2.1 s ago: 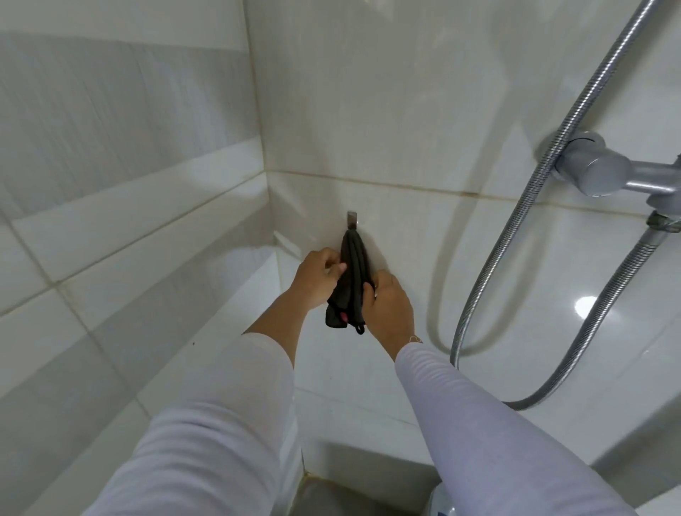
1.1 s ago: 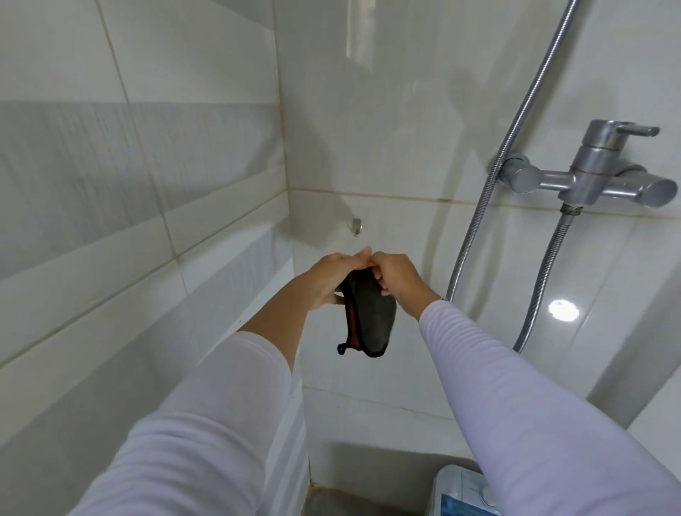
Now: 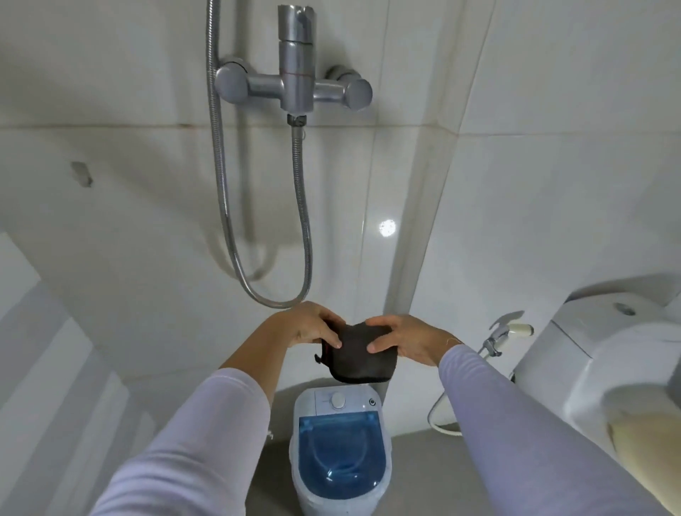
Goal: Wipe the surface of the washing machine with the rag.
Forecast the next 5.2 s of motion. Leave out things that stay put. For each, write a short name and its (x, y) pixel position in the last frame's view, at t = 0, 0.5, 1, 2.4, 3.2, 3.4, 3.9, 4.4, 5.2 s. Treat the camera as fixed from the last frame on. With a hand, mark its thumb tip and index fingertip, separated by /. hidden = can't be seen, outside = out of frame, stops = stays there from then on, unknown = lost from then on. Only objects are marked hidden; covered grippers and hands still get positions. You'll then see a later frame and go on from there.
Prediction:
dark gray rag: (359, 353) (373, 384) (368, 406) (373, 384) (363, 393) (366, 402) (384, 396) (382, 409) (406, 446)
left hand: (336, 349)/(345, 331) (359, 372)/(355, 371) (369, 394)/(359, 394) (342, 447)/(334, 404) (342, 449)/(335, 406) (342, 447)/(334, 405) (341, 446)/(334, 403) (342, 446)/(334, 404) (342, 450)/(333, 415)
right hand: (366, 352)/(360, 329) (382, 381)/(387, 383) (372, 397)/(370, 403) (378, 391)/(375, 380) (372, 394)/(358, 387) (376, 401)/(360, 399) (392, 402)/(380, 387) (390, 409)/(377, 403) (416, 442)/(399, 439)

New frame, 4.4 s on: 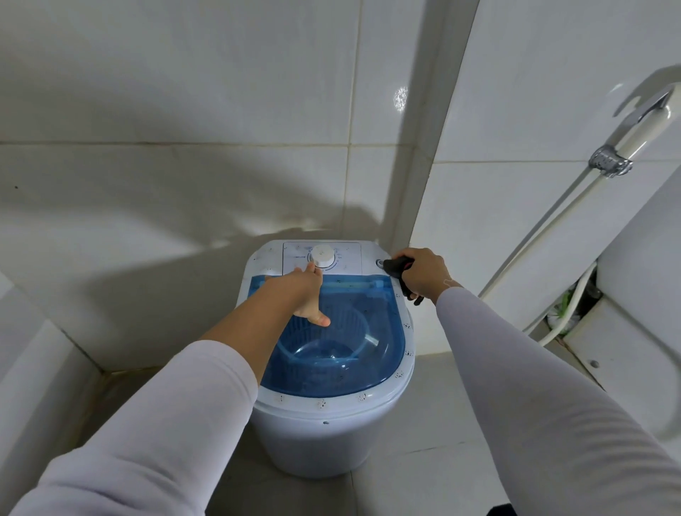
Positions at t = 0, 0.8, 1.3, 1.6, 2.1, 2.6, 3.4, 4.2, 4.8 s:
dark gray rag: (400, 270) (445, 321) (411, 320) (418, 347) (443, 367) (398, 365) (315, 400) (356, 368) (293, 386)
left hand: (325, 324)/(317, 264) (324, 323)/(312, 271) (313, 360)/(303, 292) (312, 359)/(302, 294) (303, 358)/(290, 287) (290, 367)/(278, 296) (291, 366)/(273, 297) (280, 420)/(212, 345) (280, 405)/(218, 346)
right hand: (415, 268)/(391, 263) (466, 311)/(431, 311) (425, 324)/(399, 316) (431, 350)/(403, 345) (474, 372)/(429, 354) (419, 368)/(385, 358) (323, 409)/(305, 381) (358, 373)/(333, 356) (292, 371)/(247, 372)

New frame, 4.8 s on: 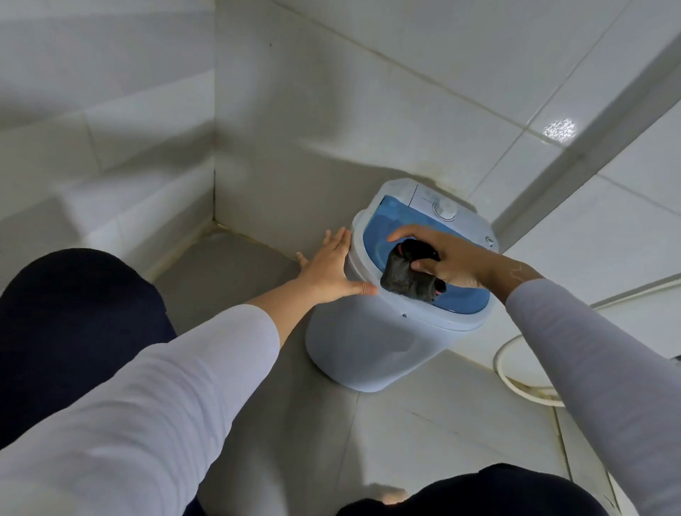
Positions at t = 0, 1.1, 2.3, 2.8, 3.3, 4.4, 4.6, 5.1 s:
dark gray rag: (411, 270) (382, 254) (383, 199) (369, 214) (373, 199) (394, 186) (394, 184) (403, 169)
left hand: (377, 288)/(347, 227) (378, 289)/(348, 228) (368, 244)/(345, 203) (370, 249)/(358, 210) (369, 251)/(353, 216) (370, 243)/(371, 198) stops
right hand: (412, 262)/(387, 242) (373, 263)/(357, 236) (373, 195)/(369, 176) (367, 217)/(354, 201) (376, 199)/(363, 187) (404, 200)/(382, 192) (402, 199)/(381, 191) (413, 175)/(395, 170)

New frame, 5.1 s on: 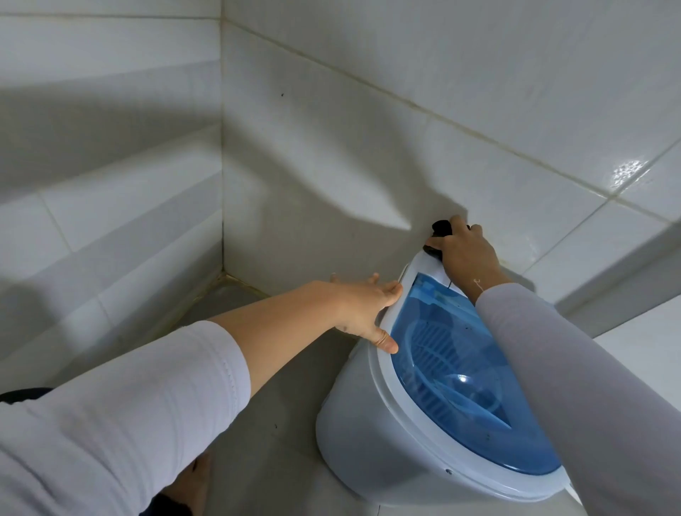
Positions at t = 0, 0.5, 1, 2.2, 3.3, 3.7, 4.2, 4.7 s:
dark gray rag: (439, 237) (486, 243) (491, 244) (466, 281) (495, 271) (517, 279) (526, 302) (507, 308)
right hand: (453, 246)/(430, 237) (491, 243)/(479, 232) (506, 253)/(502, 224) (488, 286)/(459, 273) (522, 273)/(486, 257) (534, 287)/(513, 267) (540, 313)/(527, 297) (526, 329)/(499, 297)

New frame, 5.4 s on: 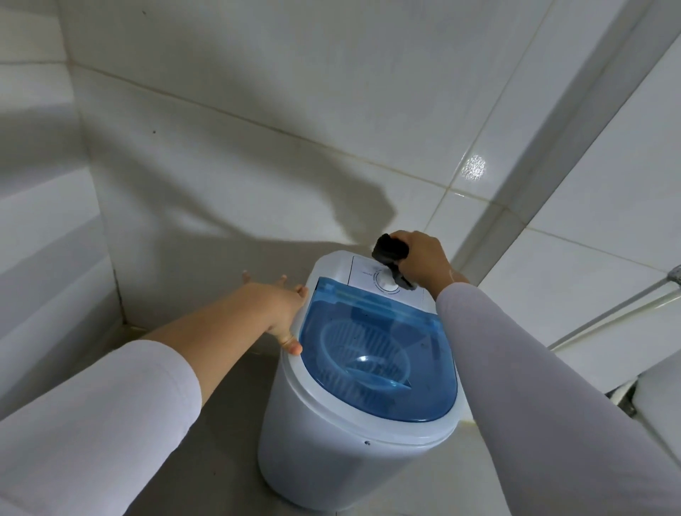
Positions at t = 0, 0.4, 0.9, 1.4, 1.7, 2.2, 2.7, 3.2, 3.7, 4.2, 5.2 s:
dark gray rag: (390, 255) (388, 283) (351, 255) (320, 280) (319, 287) (321, 286) (355, 294) (408, 311) (444, 318) (301, 295) (415, 327)
left hand: (296, 352)/(303, 282) (298, 352)/(303, 282) (302, 350)/(297, 305) (302, 349)/(291, 314) (300, 346)/(290, 314) (298, 346)/(288, 310) (298, 345)/(291, 304) (298, 345)/(294, 304) (297, 348)/(290, 307) (311, 370)/(289, 313) (313, 371)/(292, 313)
right hand: (410, 262)/(387, 248) (407, 284)/(380, 274) (364, 254)/(350, 243) (304, 293)/(318, 274) (306, 296)/(311, 270) (315, 289)/(320, 277) (353, 297)/(354, 287) (409, 311)/(407, 305) (447, 316)/(447, 317) (305, 293)/(303, 283) (417, 334)/(411, 322)

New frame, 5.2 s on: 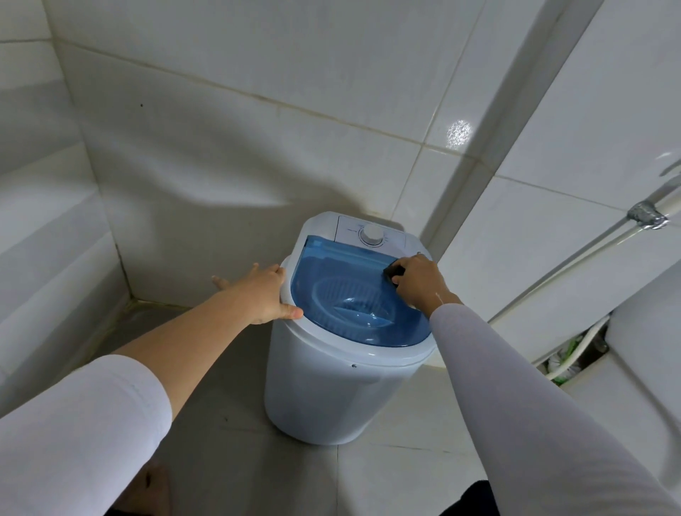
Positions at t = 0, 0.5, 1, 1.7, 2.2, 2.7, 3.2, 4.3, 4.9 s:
dark gray rag: (395, 272) (427, 283) (291, 246) (328, 268) (375, 277) (427, 295) (317, 259) (394, 297) (368, 275)
left hand: (303, 310)/(282, 265) (301, 309)/(275, 273) (311, 318)/(284, 291) (314, 319)/(288, 296) (311, 317)/(286, 291) (309, 317)/(287, 293) (318, 328)/(282, 292) (320, 326)/(285, 289) (294, 335)/(275, 283)
right hand: (396, 278)/(391, 269) (427, 281)/(429, 281) (294, 245)/(290, 238) (332, 270)/(328, 258) (379, 281)/(373, 273) (431, 299)/(426, 297) (321, 258)/(317, 250) (397, 300)/(396, 293) (368, 274)/(369, 265)

